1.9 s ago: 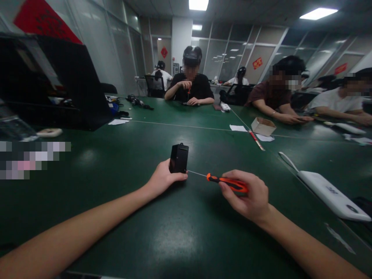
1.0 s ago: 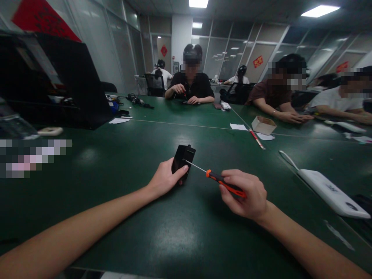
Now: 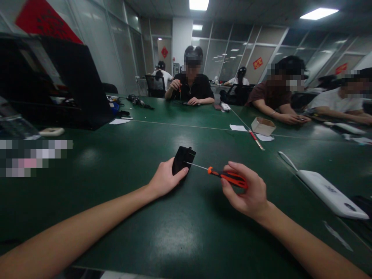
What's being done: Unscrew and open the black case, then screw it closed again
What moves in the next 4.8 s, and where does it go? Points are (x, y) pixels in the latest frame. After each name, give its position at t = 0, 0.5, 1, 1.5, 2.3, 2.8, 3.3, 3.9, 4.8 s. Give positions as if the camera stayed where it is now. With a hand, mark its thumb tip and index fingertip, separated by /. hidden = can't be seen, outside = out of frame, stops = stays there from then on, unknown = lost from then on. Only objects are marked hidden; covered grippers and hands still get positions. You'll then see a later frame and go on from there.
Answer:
left hand: (188, 168)/(183, 169) (188, 167)/(184, 168) (188, 167)/(182, 168) (187, 165)/(182, 167) (188, 168)/(183, 168) (188, 167)/(182, 163) (188, 168)/(185, 165) (189, 168)/(186, 164) (186, 161)/(184, 162)
right hand: (223, 180)/(227, 164) (223, 178)/(227, 163) (222, 178)/(227, 162) (219, 180)/(223, 165) (224, 181)/(223, 175) (221, 182)/(219, 176) (223, 181)/(220, 178) (224, 185)/(219, 183) (221, 184)/(220, 178)

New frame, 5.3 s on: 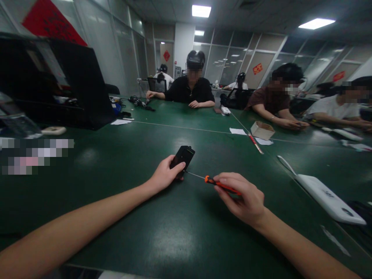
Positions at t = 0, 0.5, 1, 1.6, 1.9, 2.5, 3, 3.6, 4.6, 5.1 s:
black device case body: (181, 161) (181, 161) (181, 160) (181, 161) (180, 159) (176, 160) (176, 167) (180, 177) stops
black case cover: (184, 160) (185, 159) (185, 159) (184, 159) (182, 158) (172, 157) (175, 164) (181, 174) stops
orange and black screwdriver: (219, 184) (217, 184) (216, 185) (215, 184) (213, 184) (211, 174) (222, 166) (225, 164) (218, 168) (203, 180)
left hand: (187, 162)/(184, 163) (187, 163)/(184, 163) (187, 163)/(184, 163) (187, 163)/(184, 163) (185, 162)/(182, 161) (181, 161)/(174, 148) (179, 161)/(176, 159) (188, 181)/(186, 172) stops
right hand: (219, 187)/(217, 182) (216, 188)/(215, 183) (215, 190)/(212, 184) (214, 191)/(206, 189) (214, 191)/(204, 187) (210, 177)/(204, 171) (218, 168)/(220, 165) (226, 162)/(232, 155) (217, 163)/(220, 162) (203, 184)/(203, 182)

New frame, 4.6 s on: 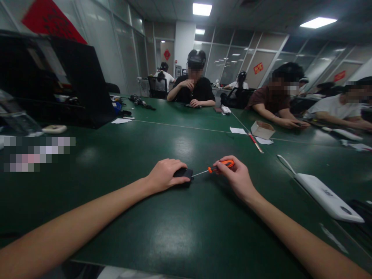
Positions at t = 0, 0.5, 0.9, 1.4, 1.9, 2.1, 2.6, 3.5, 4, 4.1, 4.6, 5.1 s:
black device case body: (181, 177) (181, 176) (184, 181) (186, 186) (185, 187) (186, 188) (185, 186) (181, 183) (181, 183) (181, 183) (191, 175) (191, 177)
black case cover: (183, 173) (182, 173) (185, 178) (187, 183) (187, 183) (187, 184) (187, 182) (173, 147) (151, 148) (155, 151) (162, 156) (177, 166)
orange and black screwdriver: (218, 167) (203, 179) (204, 177) (204, 178) (201, 178) (202, 179) (204, 178) (211, 173) (216, 179) stops
left hand: (189, 180)/(186, 170) (189, 178)/(186, 168) (191, 186)/(190, 174) (193, 193)/(193, 177) (193, 195)/(194, 177) (193, 196)/(194, 178) (193, 194)/(194, 177) (171, 144)/(177, 149) (149, 139)/(160, 139) (151, 143)/(162, 143) (160, 148)/(168, 143) (179, 158)/(183, 148)
right hand: (218, 162)/(220, 161) (203, 182)/(203, 180) (205, 181)/(202, 175) (203, 181)/(201, 176) (201, 182)/(198, 177) (199, 181)/(195, 180) (204, 180)/(199, 176) (211, 177)/(210, 173) (201, 195)/(200, 174) (194, 204)/(194, 174) (200, 171)/(199, 166) (199, 179)/(201, 161)

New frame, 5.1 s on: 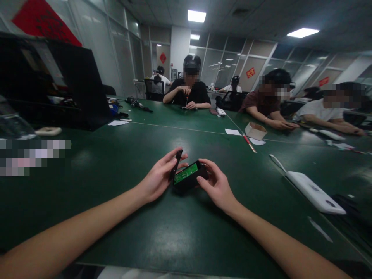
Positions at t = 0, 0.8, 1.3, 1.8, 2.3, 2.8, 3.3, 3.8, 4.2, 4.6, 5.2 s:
black device case body: (189, 177) (191, 173) (194, 173) (194, 174) (191, 175) (186, 175) (186, 181) (191, 171) (194, 168) (200, 193) (198, 210)
black case cover: (176, 166) (184, 171) (194, 170) (194, 173) (191, 174) (186, 174) (187, 179) (192, 170) (194, 168) hidden hidden
left hand: (178, 159)/(182, 149) (192, 177)/(192, 163) (184, 165)/(188, 161) (182, 167)/(187, 163) (183, 168)/(186, 163) (190, 178)/(186, 166) (187, 170)/(182, 155) (196, 184)/(197, 176) (194, 182)/(193, 174) (191, 194)/(197, 175) (189, 200)/(199, 195)
right hand: (198, 178)/(199, 161) (197, 179)/(197, 162) (204, 169)/(203, 163) (201, 172)/(199, 165) (198, 174)/(195, 166) (196, 176)/(194, 166) (189, 187)/(189, 189) (192, 184)/(189, 181) (192, 185)/(192, 179) (195, 194)/(194, 176) (199, 197)/(203, 188)

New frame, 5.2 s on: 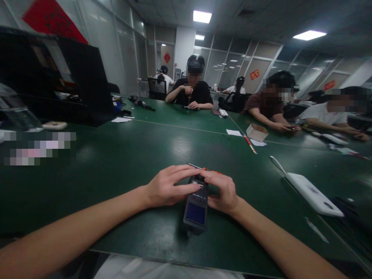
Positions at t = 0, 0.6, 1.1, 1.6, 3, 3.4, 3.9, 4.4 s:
black device case body: (196, 205) (196, 204) (189, 176) (186, 177) (173, 154) stops
black case cover: hidden hidden (189, 175) (187, 177) (175, 153) (173, 152) (171, 153) (175, 154)
orange and black screwdriver: (210, 171) (210, 171) (210, 171) (210, 171) (208, 168) (206, 174) (205, 176) (205, 178)
left hand: (188, 194)/(198, 190) (187, 188)/(192, 189) (196, 186)/(198, 168) (194, 174)/(194, 168) (183, 166)/(176, 155) (180, 163)/(174, 157) (179, 164)/(173, 158) (178, 165)/(173, 158)
right hand: (198, 193)/(202, 183) (196, 195)/(200, 182) (181, 199)/(183, 185) (182, 194)/(181, 185) (204, 169)/(202, 166) (203, 175)/(199, 169) (201, 175)/(197, 171) (198, 177)/(194, 174)

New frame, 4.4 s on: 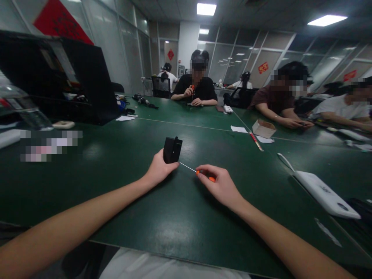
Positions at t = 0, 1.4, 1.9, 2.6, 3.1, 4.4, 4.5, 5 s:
black case cover: (176, 151) (179, 154) (181, 154) stops

